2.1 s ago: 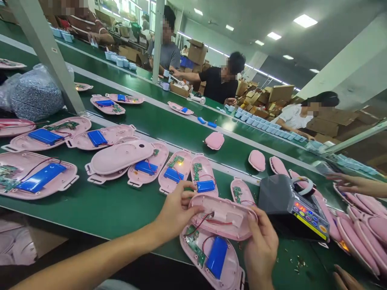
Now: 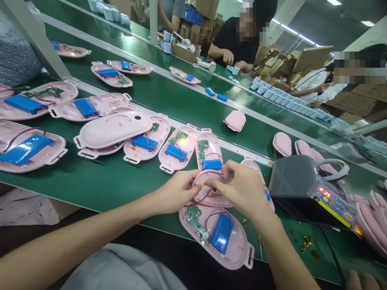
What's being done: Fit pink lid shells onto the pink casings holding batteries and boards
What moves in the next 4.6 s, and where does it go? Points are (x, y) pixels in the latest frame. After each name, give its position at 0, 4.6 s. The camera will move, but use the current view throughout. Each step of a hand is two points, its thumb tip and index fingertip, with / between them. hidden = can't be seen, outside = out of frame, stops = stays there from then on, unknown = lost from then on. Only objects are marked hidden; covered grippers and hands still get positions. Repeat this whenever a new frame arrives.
pink lid shell: (210, 185) (219, 108)
pink casing with battery and board: (111, 75) (214, 223)
left hand: (202, 188)/(206, 189) (215, 209)/(213, 210)
right hand: (211, 179)/(227, 181) (284, 270)/(274, 253)

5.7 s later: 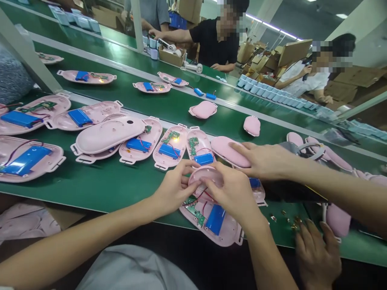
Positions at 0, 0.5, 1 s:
pink lid shell: (206, 180) (212, 181) (215, 181)
left hand: (203, 185)/(200, 171) (200, 179)/(203, 173) (203, 176)/(207, 167)

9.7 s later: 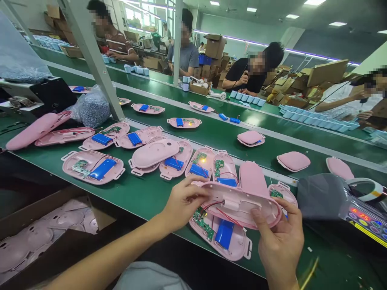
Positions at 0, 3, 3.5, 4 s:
pink lid shell: (239, 206) hidden (225, 194) (206, 187)
right hand: (252, 210)/(270, 201) outside (326, 239)/(317, 239) (206, 182)/(207, 188)

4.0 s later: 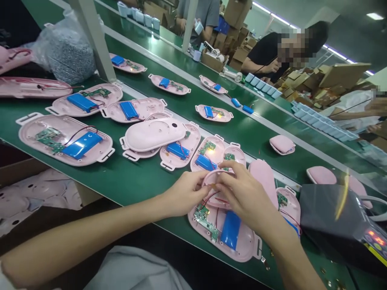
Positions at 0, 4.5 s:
pink lid shell: (219, 187) (293, 142)
pink casing with battery and board: (214, 113) (221, 222)
left hand: (210, 187)/(216, 191) (219, 220)/(213, 225)
right hand: (221, 182)/(220, 188) outside

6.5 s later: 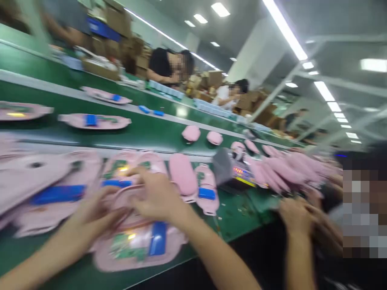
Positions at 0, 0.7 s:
pink lid shell: (130, 201) (122, 207)
right hand: (132, 195)/(124, 175) (123, 204)/(126, 208)

